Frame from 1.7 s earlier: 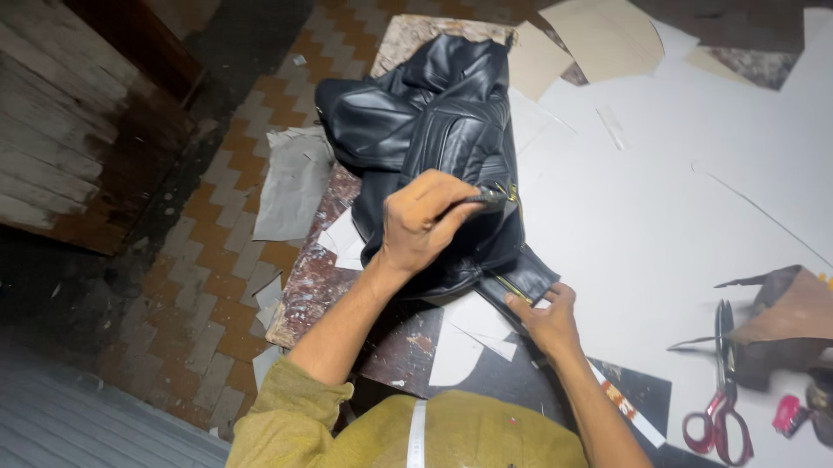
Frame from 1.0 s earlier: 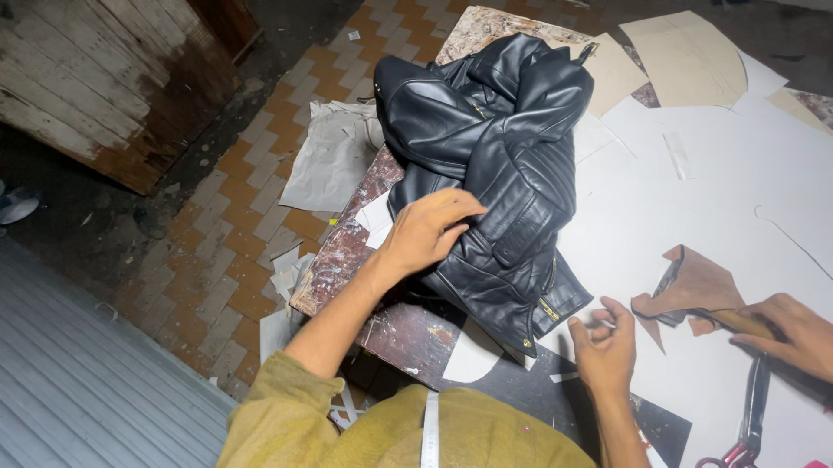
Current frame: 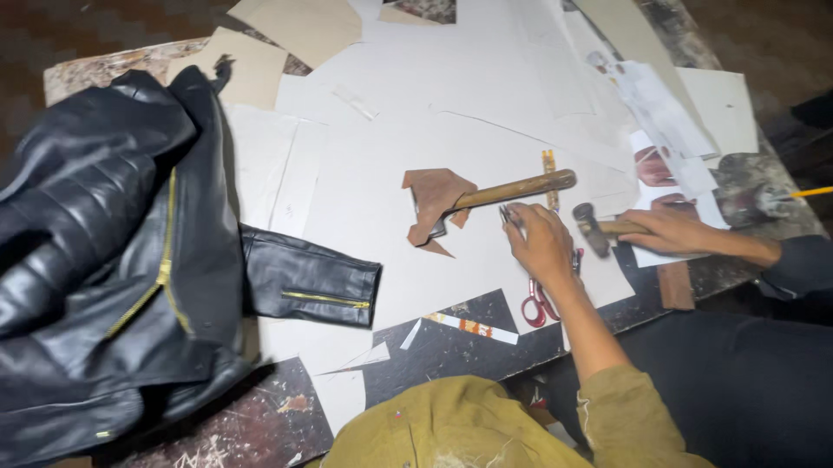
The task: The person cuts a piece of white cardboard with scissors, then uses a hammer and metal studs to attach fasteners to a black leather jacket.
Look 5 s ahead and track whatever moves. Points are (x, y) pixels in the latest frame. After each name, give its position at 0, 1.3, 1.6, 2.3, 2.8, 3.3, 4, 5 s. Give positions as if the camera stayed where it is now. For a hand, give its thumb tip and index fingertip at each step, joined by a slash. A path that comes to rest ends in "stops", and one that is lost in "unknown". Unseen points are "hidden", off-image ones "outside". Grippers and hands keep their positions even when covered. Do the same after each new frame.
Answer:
black leather jacket: hidden (260, 249) (259, 250) (197, 267) (186, 272) (187, 270) (229, 268) (215, 269)
small dark metal punch: hidden hidden (681, 275) (563, 302) (486, 320) hidden hidden hidden
right hand: (499, 228)/(504, 203) (424, 340)/(420, 320) (590, 342)/(597, 325) (683, 308)/(678, 294) (491, 317)/(488, 307) (407, 300)/(408, 303) (408, 296)/(415, 298) (409, 295)/(416, 296)

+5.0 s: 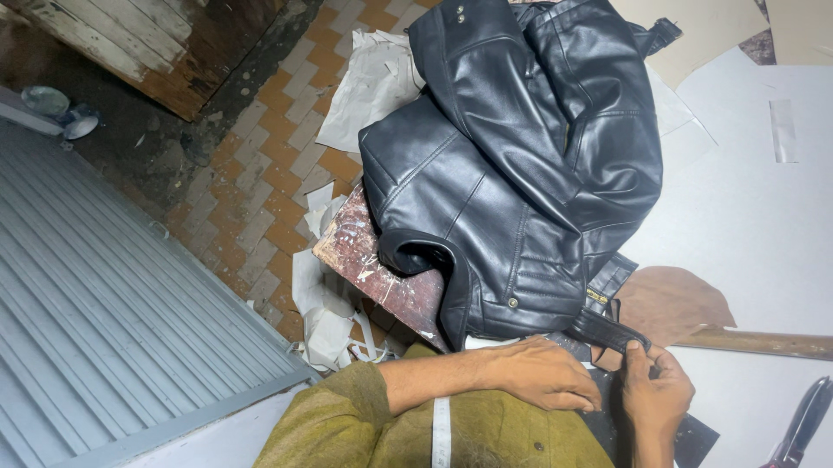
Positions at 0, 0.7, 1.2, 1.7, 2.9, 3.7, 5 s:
black leather jacket: (514, 169) (508, 179) (509, 183) (544, 211) (537, 175) (533, 170) (543, 167)
small dark metal punch: hidden hidden hidden (677, 423) (706, 455) (701, 440) hidden
left hand: (586, 412)/(592, 407) (588, 414)/(590, 409) (609, 376)/(632, 361) (631, 381)/(658, 361) (632, 357)/(652, 354) (644, 353)/(653, 334) (626, 346)/(651, 337)
right hand: (635, 344)/(636, 350) (636, 346)/(636, 347) (636, 346)/(635, 345) (638, 399)/(651, 386) (681, 421)/(695, 420) (667, 415)/(684, 414) outside/(703, 454)

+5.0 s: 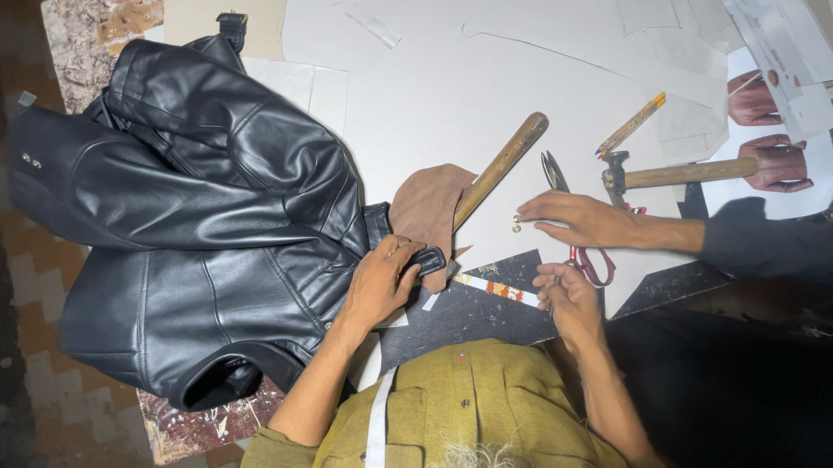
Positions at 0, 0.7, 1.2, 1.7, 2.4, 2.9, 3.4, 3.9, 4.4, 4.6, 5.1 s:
black leather jacket: (202, 221) (205, 229) (208, 229) (202, 233) (211, 238) (210, 227) (208, 238) (213, 248) (218, 253) (219, 256) (221, 261)
small dark metal punch: hidden (541, 241) (528, 224) (527, 227) (461, 260) (467, 275) (490, 249) (537, 231) (461, 257) (460, 251) (444, 254)
brass snap cap: (517, 221) (517, 221) (517, 221) (516, 220) (430, 266) hidden hidden hidden hidden hidden hidden
brass snap socket: (515, 229) (515, 229) (515, 229) (515, 229) (515, 229) (515, 229) (515, 229) hidden hidden hidden (432, 264)
left hand: (416, 269)/(422, 245) (416, 266)/(414, 249) (416, 265)/(418, 256) (420, 265)/(423, 256) (420, 265)/(420, 258) (426, 277)/(423, 267) (422, 261)/(412, 251) (430, 271)/(432, 260) stops
right hand: (547, 282)/(539, 269) (523, 236)/(531, 234) (512, 221)/(514, 217) (515, 222)/(515, 213) (438, 263)/(435, 257) (439, 279)/(448, 268) (466, 244)/(476, 243) (513, 232)/(518, 227) (436, 259)/(437, 258) (435, 258)/(443, 253) (456, 244)/(454, 232)

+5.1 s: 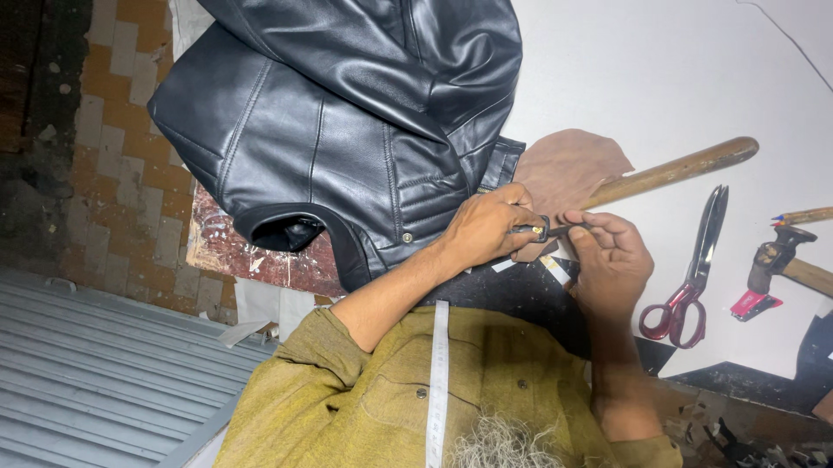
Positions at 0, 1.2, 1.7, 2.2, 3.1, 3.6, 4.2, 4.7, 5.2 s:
black leather jacket: (338, 110) (344, 109) (340, 109) (347, 86) (338, 103) (335, 95) (335, 104) (335, 106) (334, 99)
small claw hammer with light wooden handle: (803, 272) (803, 272) (803, 272) (803, 272) (637, 304) (620, 285) (607, 283) (617, 293) (615, 274)
small dark metal punch: (560, 230) (547, 229) (539, 238) hidden hidden hidden hidden hidden hidden
right hand: (579, 228)/(587, 215) (572, 225)/(582, 215) (543, 235)/(548, 229) (661, 249)/(676, 222) (636, 303)/(638, 291) (604, 303)/(620, 308) (606, 307)/(623, 298) (602, 300)/(615, 301) (605, 297)/(617, 295)

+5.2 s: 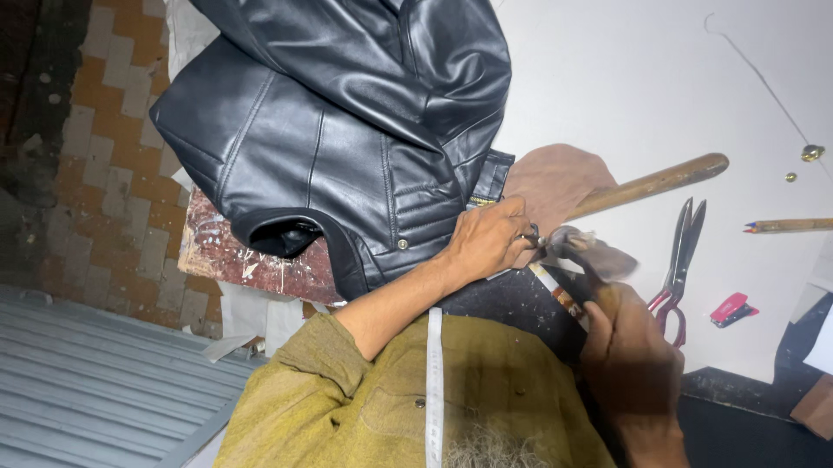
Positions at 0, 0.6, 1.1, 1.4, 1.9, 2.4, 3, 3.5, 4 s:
small claw hammer with light wooden handle: (599, 279) (634, 221) (629, 198) stops
small dark metal punch: hidden hidden (546, 246) (610, 249) (578, 262) (592, 261) (636, 289) stops
brass snap socket: hidden hidden (529, 234) (534, 238) (534, 239) (528, 238) (511, 207) hidden hidden
left hand: (528, 244)/(527, 232) (531, 246)/(528, 232) (531, 246)/(529, 230) (529, 245)/(534, 230) (532, 244)/(534, 231) (531, 258)/(538, 216) (502, 216)/(507, 193) (492, 215)/(489, 190) (417, 292)/(417, 308)
right hand: (591, 301)/(602, 299) (628, 240)/(644, 219) (571, 240)/(565, 233) (628, 247)/(622, 246) (585, 249)/(584, 250) (577, 252)/(586, 238) (536, 241)/(534, 228) (511, 213)/(501, 210) (480, 236)/(476, 234)

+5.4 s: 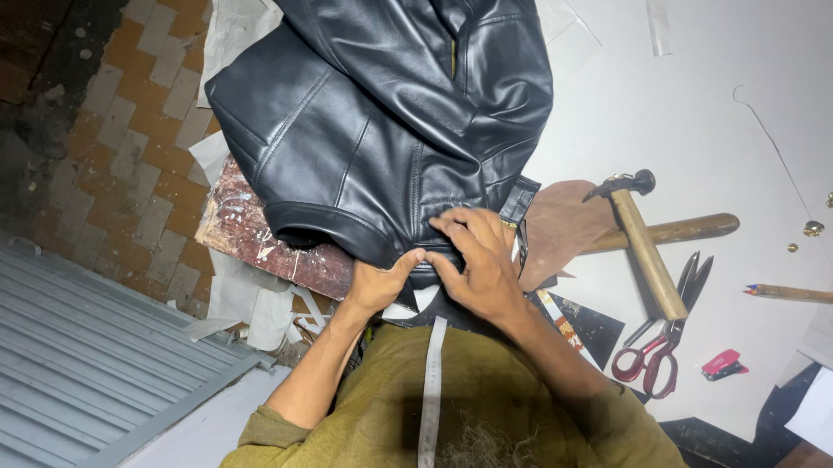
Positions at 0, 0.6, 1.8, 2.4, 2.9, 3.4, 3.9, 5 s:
brown leather scrap: (566, 225) (566, 225) (566, 225) (566, 221) (579, 220) (569, 225) (547, 248) (566, 257)
brass snap socket: hidden hidden (580, 231) (543, 245) (526, 236) (524, 237) (524, 247) (541, 268)
left hand: (419, 254)/(410, 235) (429, 252)/(428, 235) (430, 278)/(385, 298) (533, 248)/(520, 245) (512, 237)/(512, 235) (510, 237)/(510, 235) (514, 241)/(503, 244) (536, 262)/(522, 258)
right hand: (426, 261)/(439, 218) (425, 257)/(473, 189) (578, 239)/(586, 230) (565, 257)/(573, 235) (643, 210)/(647, 215) (569, 233)/(573, 231) (535, 286)/(529, 267) (545, 323)/(535, 285)

